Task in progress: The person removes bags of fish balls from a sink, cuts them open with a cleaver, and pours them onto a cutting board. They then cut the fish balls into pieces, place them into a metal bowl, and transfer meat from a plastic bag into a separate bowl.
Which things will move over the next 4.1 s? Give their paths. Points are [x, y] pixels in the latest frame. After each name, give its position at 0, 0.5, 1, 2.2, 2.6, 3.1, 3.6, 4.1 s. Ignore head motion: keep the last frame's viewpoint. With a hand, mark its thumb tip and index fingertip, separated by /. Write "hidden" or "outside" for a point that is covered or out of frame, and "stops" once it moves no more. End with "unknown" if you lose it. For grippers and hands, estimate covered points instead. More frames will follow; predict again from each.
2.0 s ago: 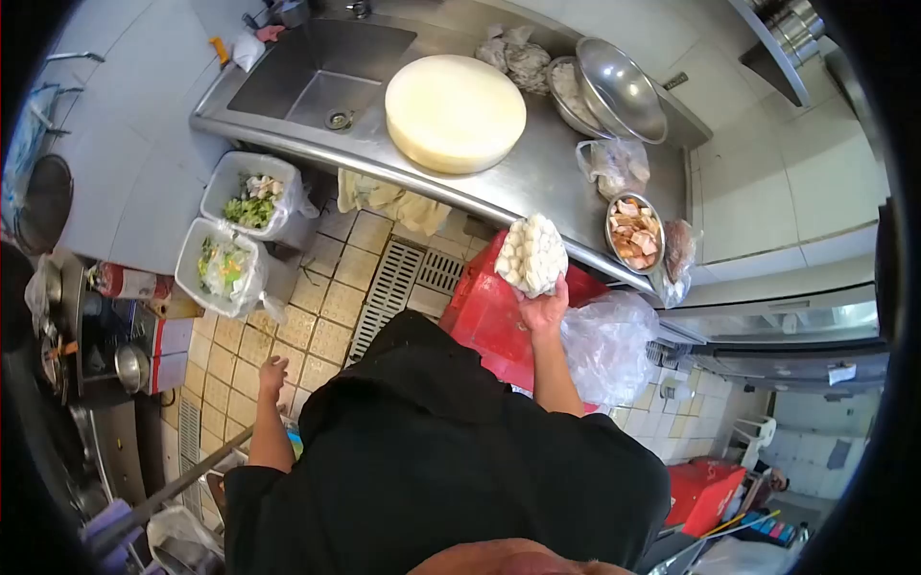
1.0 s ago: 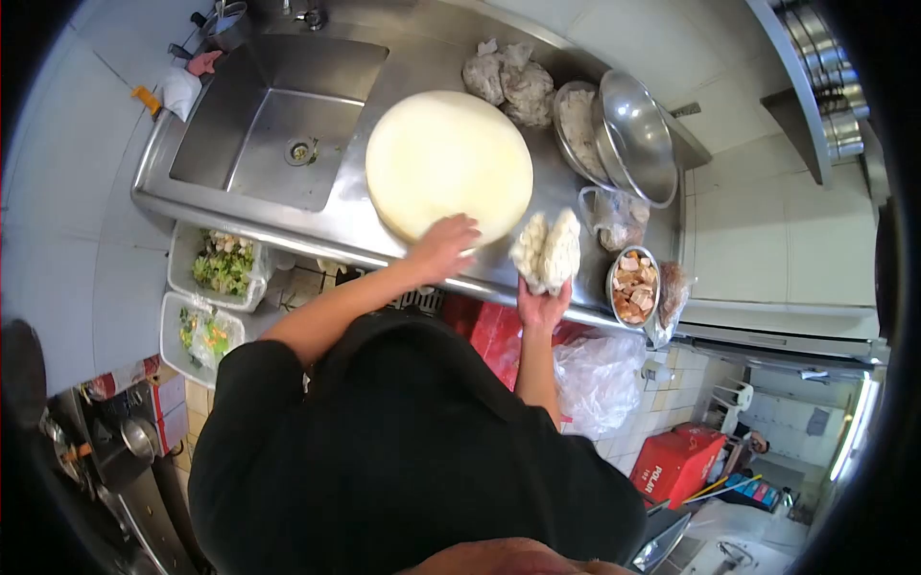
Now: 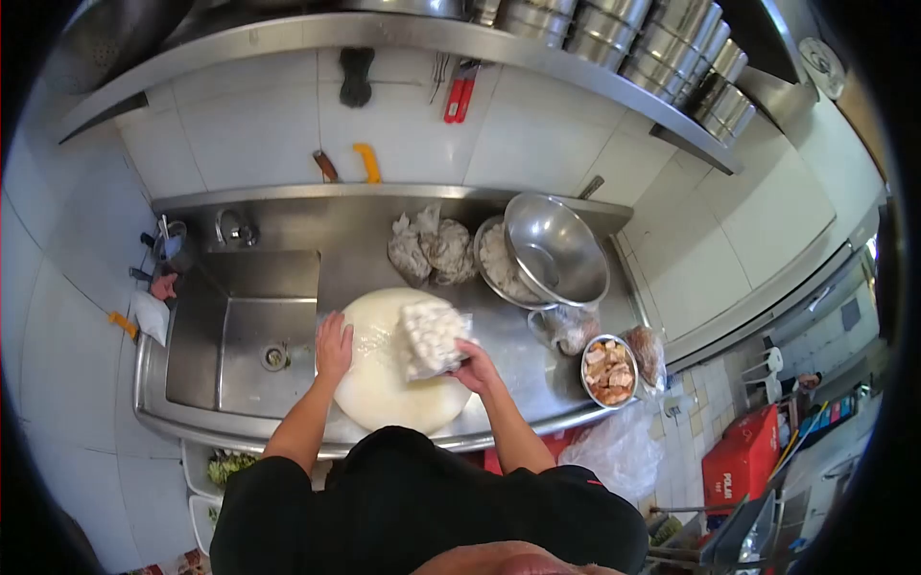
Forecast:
clear plastic bag of fish balls: [437, 355] [419, 334] stops
clear plastic bag of fish balls: [430, 329] [380, 351] [385, 361] stops
small cylindrical steel container: hidden hidden hidden hidden [578, 333] [511, 387] stops
left hand: [351, 330]/[341, 315] [363, 348]/[346, 328] [355, 323]/[339, 306] unknown
right hand: [456, 342]/[447, 333] [411, 347]/[434, 315] [670, 140]/[664, 126] unknown

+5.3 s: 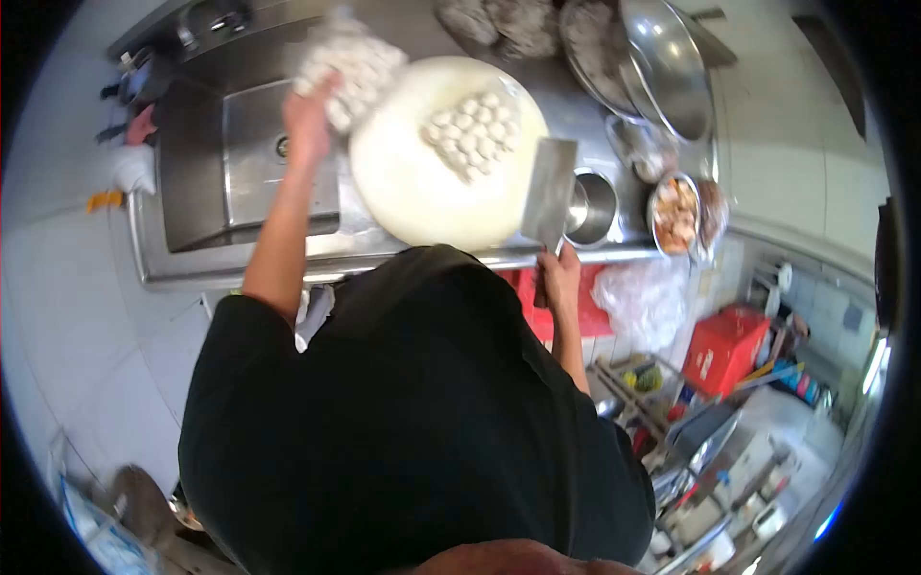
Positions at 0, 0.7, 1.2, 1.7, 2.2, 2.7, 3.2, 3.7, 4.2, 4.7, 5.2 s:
clear plastic bag of fish balls: [472, 132] [481, 144] [460, 139] [480, 137] [483, 142] [464, 144] [450, 144] [450, 147] [433, 142] [419, 134] [401, 130]
clear plastic bag of fish balls: [350, 69] [367, 39] stops
cleaver with a wooden handle: [548, 197] [551, 188] [554, 188] [558, 184] [465, 172] [426, 148] [472, 200] [455, 193] [433, 168] [428, 160] [371, 119]
left hand: [340, 75]/[334, 69] [518, 135]/[521, 96] [488, 118]/[476, 109] [449, 142]/[442, 132] [429, 160]/[426, 172] [429, 165]/[426, 174] [395, 162]/[393, 174] [397, 172]/[397, 183] [378, 168]/[381, 176] [376, 165]/[382, 172] [386, 171]/[388, 174]
right hand: [542, 256]/[543, 247] [542, 249]/[545, 240] [542, 245]/[541, 235] [542, 229]/[544, 225] [488, 229]/[496, 220] [462, 202]/[471, 194] [510, 253]/[520, 249] [495, 242]/[503, 231] [473, 213]/[482, 207] [468, 205]/[476, 194] [413, 164]/[425, 158]

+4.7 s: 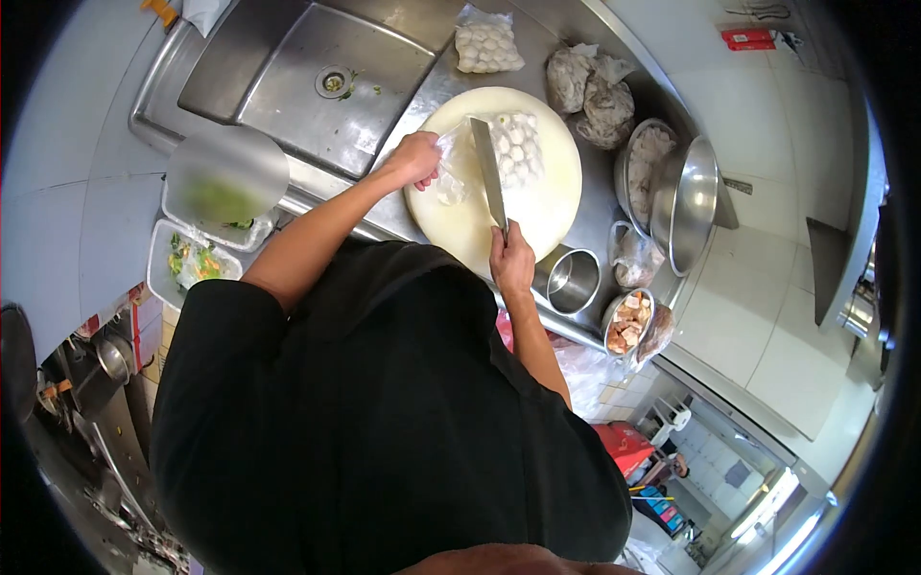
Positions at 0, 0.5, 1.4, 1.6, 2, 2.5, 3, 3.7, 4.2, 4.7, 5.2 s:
clear plastic bag of fish balls: [511, 149] [503, 137] [500, 132] [500, 132] [542, 152] [528, 159] [552, 176] [571, 162] [549, 84] [180, 262] hidden
cleaver with a wooden handle: [488, 172] [470, 110] [480, 117] [540, 144] [593, 277] [600, 283] [596, 250] [562, 238] [564, 236] [578, 210] [384, 84]
strip of clear plastic: hidden [455, 159] [182, 258] hidden hidden hidden hidden hidden hidden hidden hidden
pile of white fish balls: hidden hidden hidden hidden hidden [486, 160] [504, 168] [509, 159] stops
left hand: [439, 149]/[438, 158] [445, 160]/[442, 163] [185, 259]/[173, 262] [269, 160]/[256, 142] [515, 165]/[541, 111] [547, 143]/[533, 105] [558, 139]/[556, 133] [577, 128]/[579, 123] [505, 20]/[503, 19] [151, 264]/[150, 270] outside
right hand: [496, 228]/[504, 223] [474, 168]/[485, 169] [486, 177]/[493, 175] [519, 205]/[525, 209] [545, 298]/[550, 300] [560, 298]/[560, 302] [564, 284]/[564, 288] [534, 275]/[537, 273] [540, 274]/[541, 274] [553, 257]/[557, 253] [388, 138]/[399, 130]

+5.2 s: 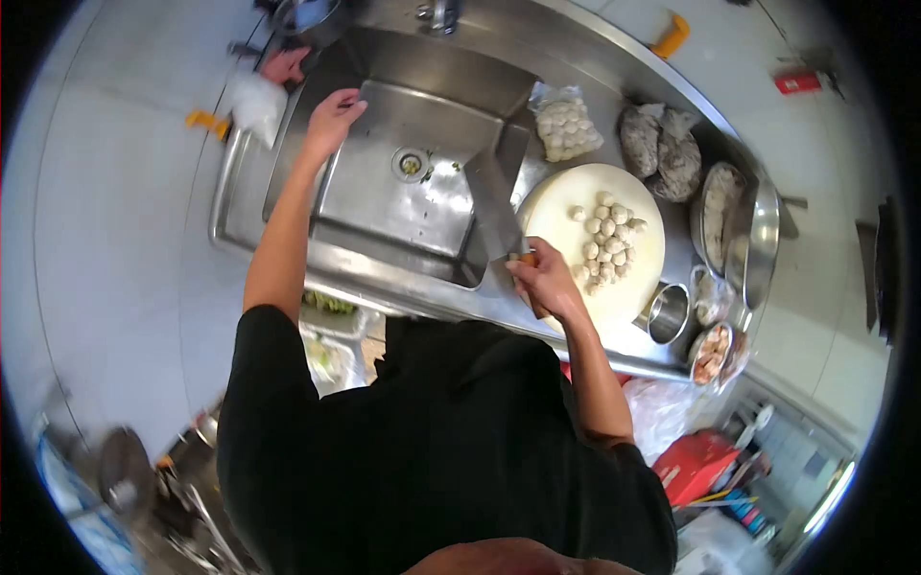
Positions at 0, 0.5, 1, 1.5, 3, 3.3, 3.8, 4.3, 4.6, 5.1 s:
cleaver with a wooden handle: [494, 206] [451, 155] [443, 122] [447, 109] [668, 329] [674, 322] [654, 299] [648, 299] stops
pile of white fish balls: [607, 241] [607, 241] [607, 241] [607, 241] [605, 261] [607, 267] [618, 272] [606, 261] stops
left hand: [360, 103]/[352, 92] [422, 14]/[426, 17] [431, 5]/[423, 14] [431, 4]/[422, 15] [640, 241]/[641, 215] [631, 262]/[644, 234] [640, 266]/[642, 248] [646, 262]/[642, 255] [650, 255]/[644, 250] [640, 257]/[636, 245]
right hand: [511, 264]/[516, 250] [447, 194]/[455, 191] [432, 151]/[442, 151] [433, 129]/[442, 133] [630, 368]/[645, 355] [643, 371]/[656, 349] [628, 351]/[637, 329] stops

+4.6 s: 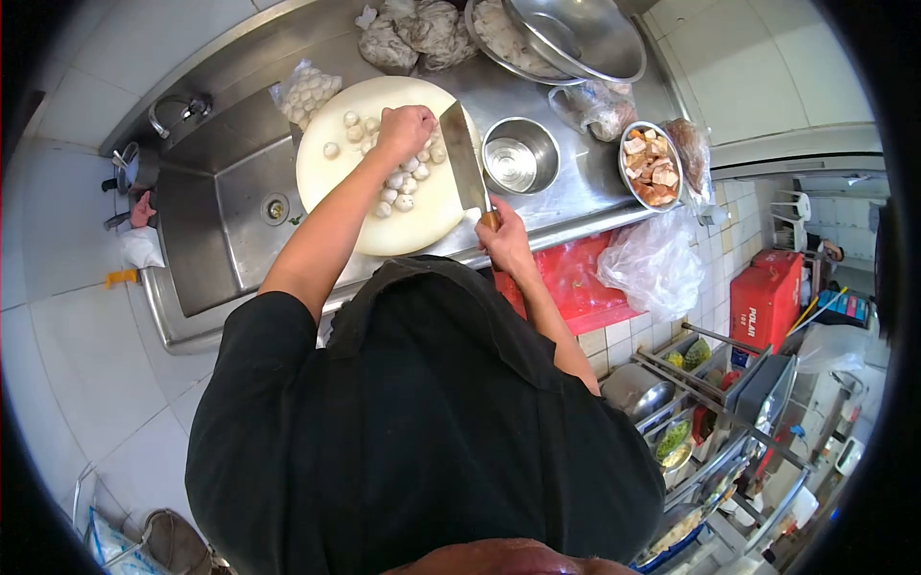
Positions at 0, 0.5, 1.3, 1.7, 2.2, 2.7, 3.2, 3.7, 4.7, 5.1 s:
cleaver with a wooden handle: [463, 158] [457, 153] [475, 168] [468, 176] [494, 201] [479, 174] [475, 164] [466, 164] [493, 216] [475, 178]
left hand: [434, 122]/[430, 123] [421, 131]/[418, 126] [437, 144]/[430, 139] [441, 146]/[432, 141] [435, 144]/[434, 137] [435, 148]/[438, 138] [433, 146]/[440, 140] [435, 147]/[440, 139] [449, 156]/[450, 156] [307, 128]/[297, 110]
right hand: [478, 225]/[483, 200] [480, 221]/[483, 195] [488, 233]/[497, 211] [485, 241]/[493, 224] [515, 271]/[517, 250] [493, 240]/[502, 222] [488, 227]/[498, 211] [480, 231]/[488, 211] [522, 290]/[526, 264] [498, 246]/[506, 222]

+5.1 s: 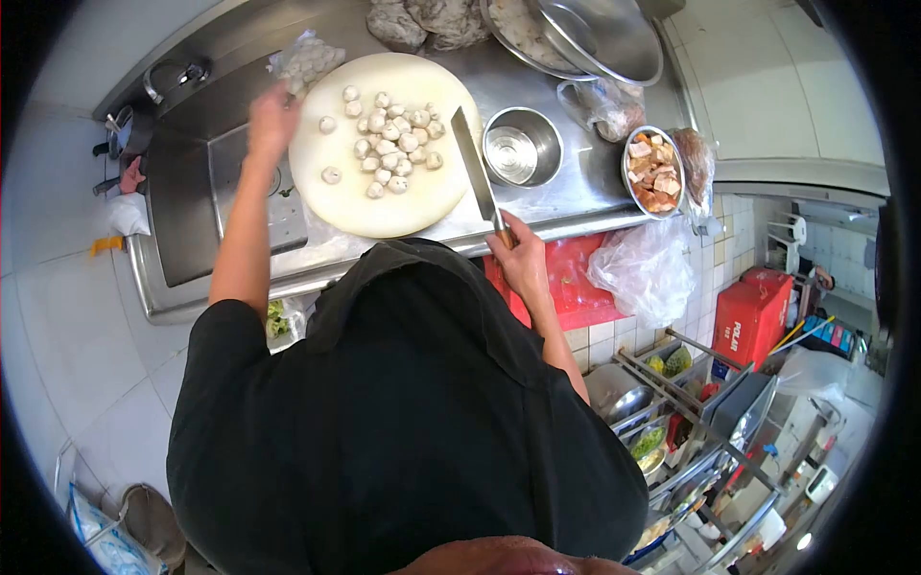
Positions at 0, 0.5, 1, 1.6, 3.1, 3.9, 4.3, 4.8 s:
cleaver with a wooden handle: [473, 165] [455, 147] [452, 147] [451, 145] [449, 143] [437, 142] [436, 132] [424, 87]
left hand: [304, 101]/[295, 81] [417, 159]/[437, 122] [416, 135]/[422, 118] [423, 124]/[430, 114] [423, 150]/[424, 128] stops
right hand: [491, 238]/[502, 214] [468, 214]/[477, 192] [460, 216]/[472, 191] [458, 213]/[467, 187] [462, 195]/[458, 190] [447, 201]/[451, 191] [445, 193]/[448, 184] [435, 130]/[437, 128]

